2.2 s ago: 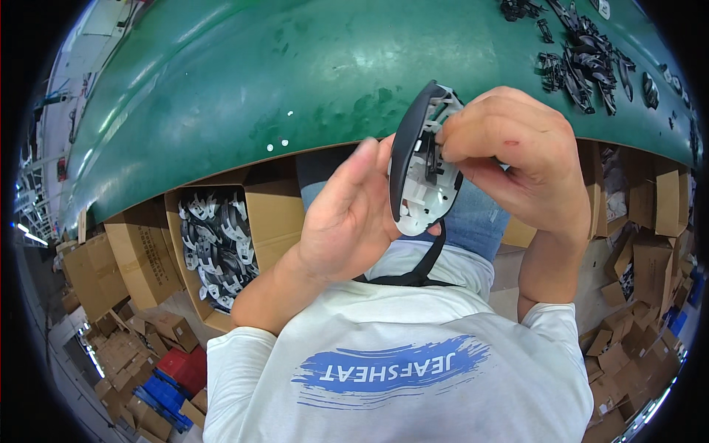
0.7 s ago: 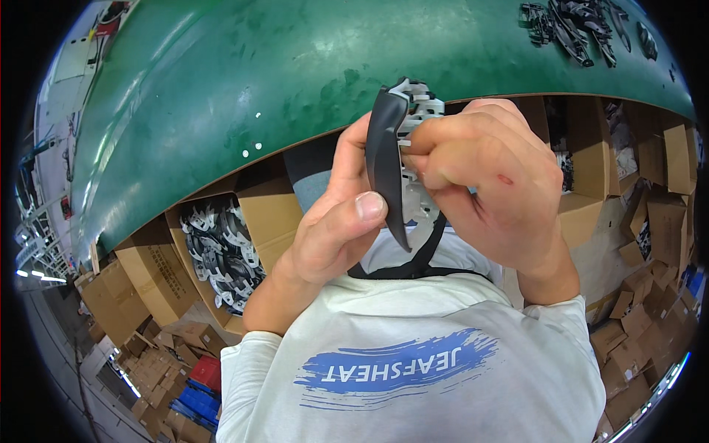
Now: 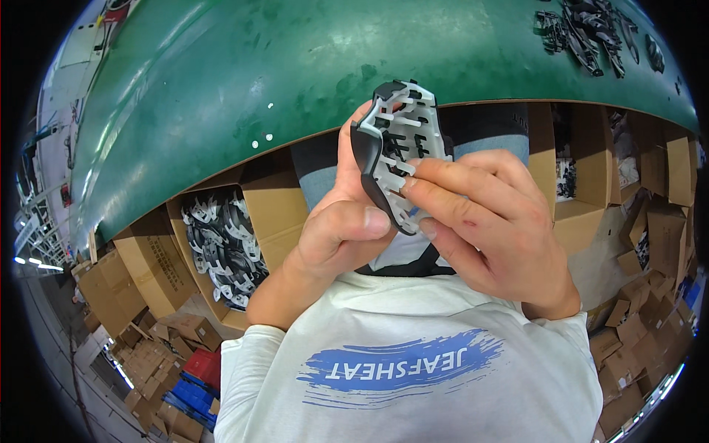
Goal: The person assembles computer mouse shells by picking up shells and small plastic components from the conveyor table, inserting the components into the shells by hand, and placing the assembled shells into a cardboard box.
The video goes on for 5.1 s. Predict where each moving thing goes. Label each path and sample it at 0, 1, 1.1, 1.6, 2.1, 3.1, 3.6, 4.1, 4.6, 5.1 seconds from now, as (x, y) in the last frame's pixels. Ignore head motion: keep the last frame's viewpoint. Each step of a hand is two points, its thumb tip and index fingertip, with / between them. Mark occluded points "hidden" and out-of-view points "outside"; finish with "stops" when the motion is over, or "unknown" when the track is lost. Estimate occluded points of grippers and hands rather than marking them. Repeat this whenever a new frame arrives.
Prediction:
black and white mouse shell: (399, 155) (461, 136) (448, 125) (342, 103) (264, 118) hidden hidden hidden hidden hidden
black and white mouse shell: hidden hidden hidden hidden hidden outside outside (226, 79) (335, 70) (338, 85)
small black plastic button insert: (392, 146) hidden hidden hidden (259, 118) hidden hidden hidden hidden hidden
small black plastic button insert: hidden hidden hidden hidden hidden hidden hidden outside (434, 15) (442, 25)
left hand: (371, 219)/(375, 98) (499, 224)/(417, 69) (493, 211)/(407, 71) (321, 132)/(347, 77) (200, 143)/(250, 74) (146, 94)/(137, 90) outside (194, 108)/(219, 73) (290, 81)/(327, 49) (298, 90)/(334, 54)
right hand: (436, 223)/(417, 192) (446, 221)/(436, 170) (442, 206)/(435, 154) (382, 195)/(373, 147) (461, 83)/(450, 69) (468, 54)/(466, 45) (498, 19)/(501, 11) outside (451, 33)/(449, 18) (453, 30)/(448, 18)

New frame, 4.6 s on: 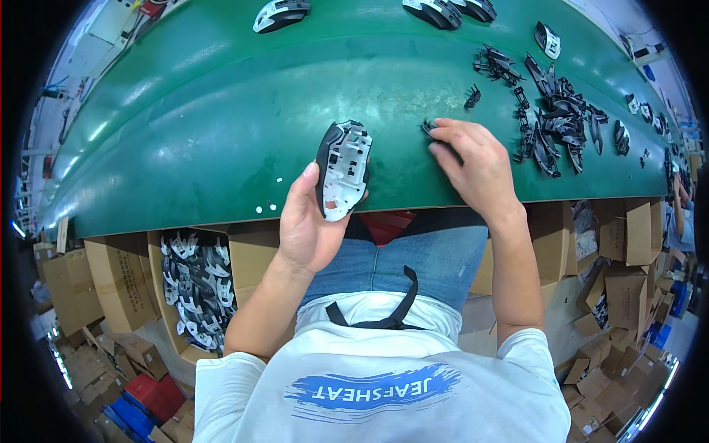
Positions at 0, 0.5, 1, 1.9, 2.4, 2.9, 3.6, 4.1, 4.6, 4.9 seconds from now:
black and white mouse shell: (343, 169) (344, 182) (361, 200) (389, 221) (389, 223) (390, 225) (396, 239) (391, 232) (388, 217) (332, 220)
small black plastic button insert: (428, 127) (432, 135) (367, 203) (390, 219) (391, 220) (393, 225) (391, 234) (388, 234) (345, 218) (322, 209)
left hand: (304, 167)/(338, 144) (310, 177)/(343, 152) (313, 202)/(363, 160) (351, 213)/(389, 181) (355, 209)/(391, 192) (356, 214)/(392, 195) (358, 232)/(396, 201) (361, 247)/(388, 195) (377, 249)/(382, 190) (292, 238)/(311, 199)
right hand: (437, 145)/(439, 132) (440, 142)/(438, 130) (384, 203)/(386, 192) (398, 218)/(404, 213) (404, 221)/(408, 218) (404, 224)/(408, 220) (413, 249)/(407, 236) (395, 293)/(396, 259) (385, 282)/(388, 245) (372, 265)/(367, 234)

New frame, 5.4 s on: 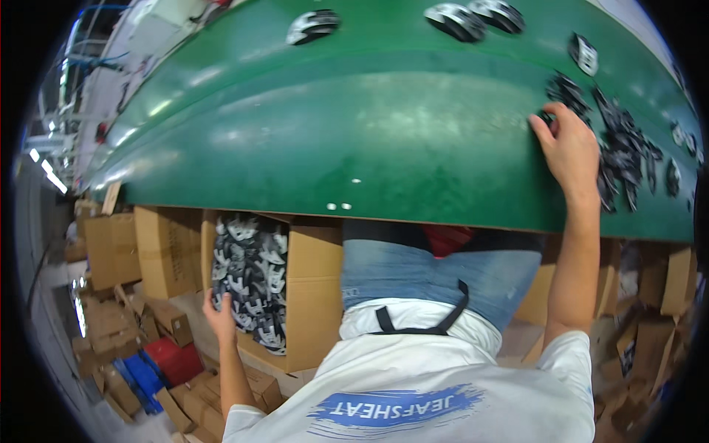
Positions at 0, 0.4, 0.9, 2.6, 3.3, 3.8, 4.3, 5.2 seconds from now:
black and white mouse shell: (312, 27) (312, 27) (294, 28) (425, 230) (430, 236) (436, 242) (432, 242) (434, 221)
small black plastic button insert: (546, 117) (517, 144) (519, 144) (434, 231) (436, 241) (439, 245) (429, 245) hidden
left hand: (223, 296)/(209, 290) (184, 205)/(173, 197) (292, 27)/(294, 16) (389, 221)/(430, 194) (388, 220)/(439, 200) (397, 224)/(447, 207) (381, 226)/(440, 205) (415, 223)/(433, 191)
right hand: (538, 117)/(549, 112) (523, 150)/(526, 142) (522, 153)/(524, 150) (440, 233)/(446, 233) (445, 240)/(455, 240) (453, 249)/(459, 244) (443, 295)/(445, 276) (433, 291)/(436, 261)

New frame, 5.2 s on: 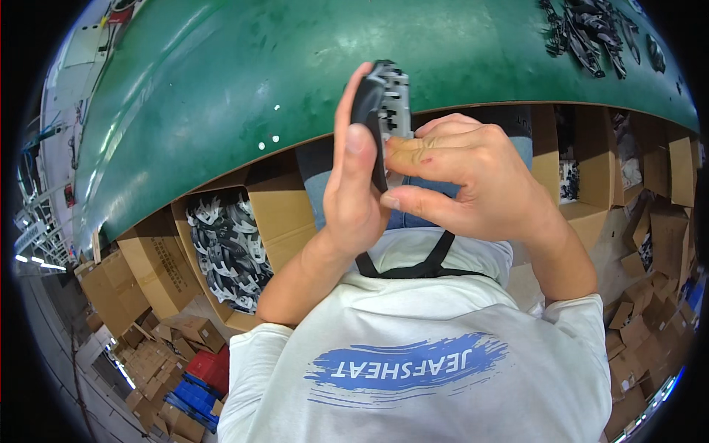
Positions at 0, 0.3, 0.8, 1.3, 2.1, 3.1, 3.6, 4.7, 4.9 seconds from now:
black and white mouse shell: (381, 120) (471, 159) (454, 152) (405, 122) hidden hidden hidden hidden hidden
black and white mouse shell: hidden hidden hidden outside outside outside (311, 43) (353, 127) (356, 121)
small black plastic button insert: hidden hidden hidden hidden hidden outside (446, 5) (367, 136) (366, 130)
left hand: (346, 122)/(371, 87) (488, 240)/(368, 54) (495, 222)/(411, 82) (450, 162)/(370, 86) (214, 249)/(206, 245) outside (296, 68)/(324, 28) (328, 142)/(352, 74) (331, 143)/(348, 69)
right hand: (401, 204)/(392, 165) (432, 210)/(428, 171) (455, 203)/(457, 165) (440, 192)/(433, 153) (445, 70)/(429, 53) outside (459, 21)/(456, 8) (393, 142)/(393, 130) (386, 142)/(395, 133)

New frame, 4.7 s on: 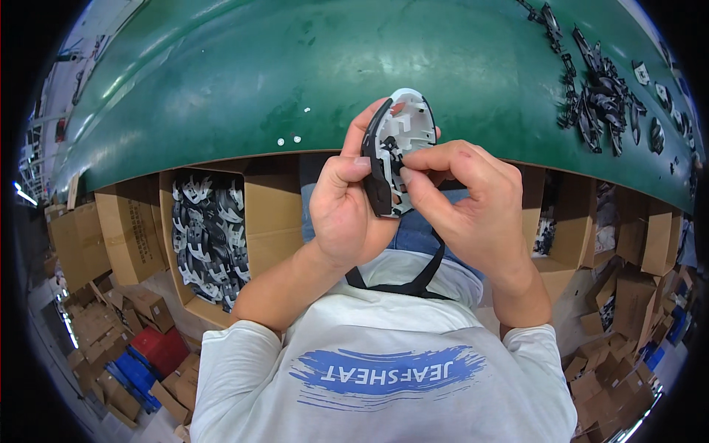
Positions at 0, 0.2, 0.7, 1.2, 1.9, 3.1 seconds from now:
black and white mouse shell: (397, 152) (403, 148) (399, 139) (431, 179) (422, 181) (396, 165)
small black plastic button insert: (394, 161) (396, 156) (387, 143) (420, 172) (408, 179) (392, 161)
left hand: (359, 157)/(392, 100) (363, 159)/(391, 96) (347, 149)/(386, 84) (347, 161)/(413, 135) (385, 178)/(411, 116) (320, 133)/(409, 98)
right hand: (416, 172)/(419, 162) (410, 170)/(421, 164) (425, 165)/(423, 145) (468, 151)/(451, 126) (404, 271)/(412, 217) (421, 269)/(436, 220)

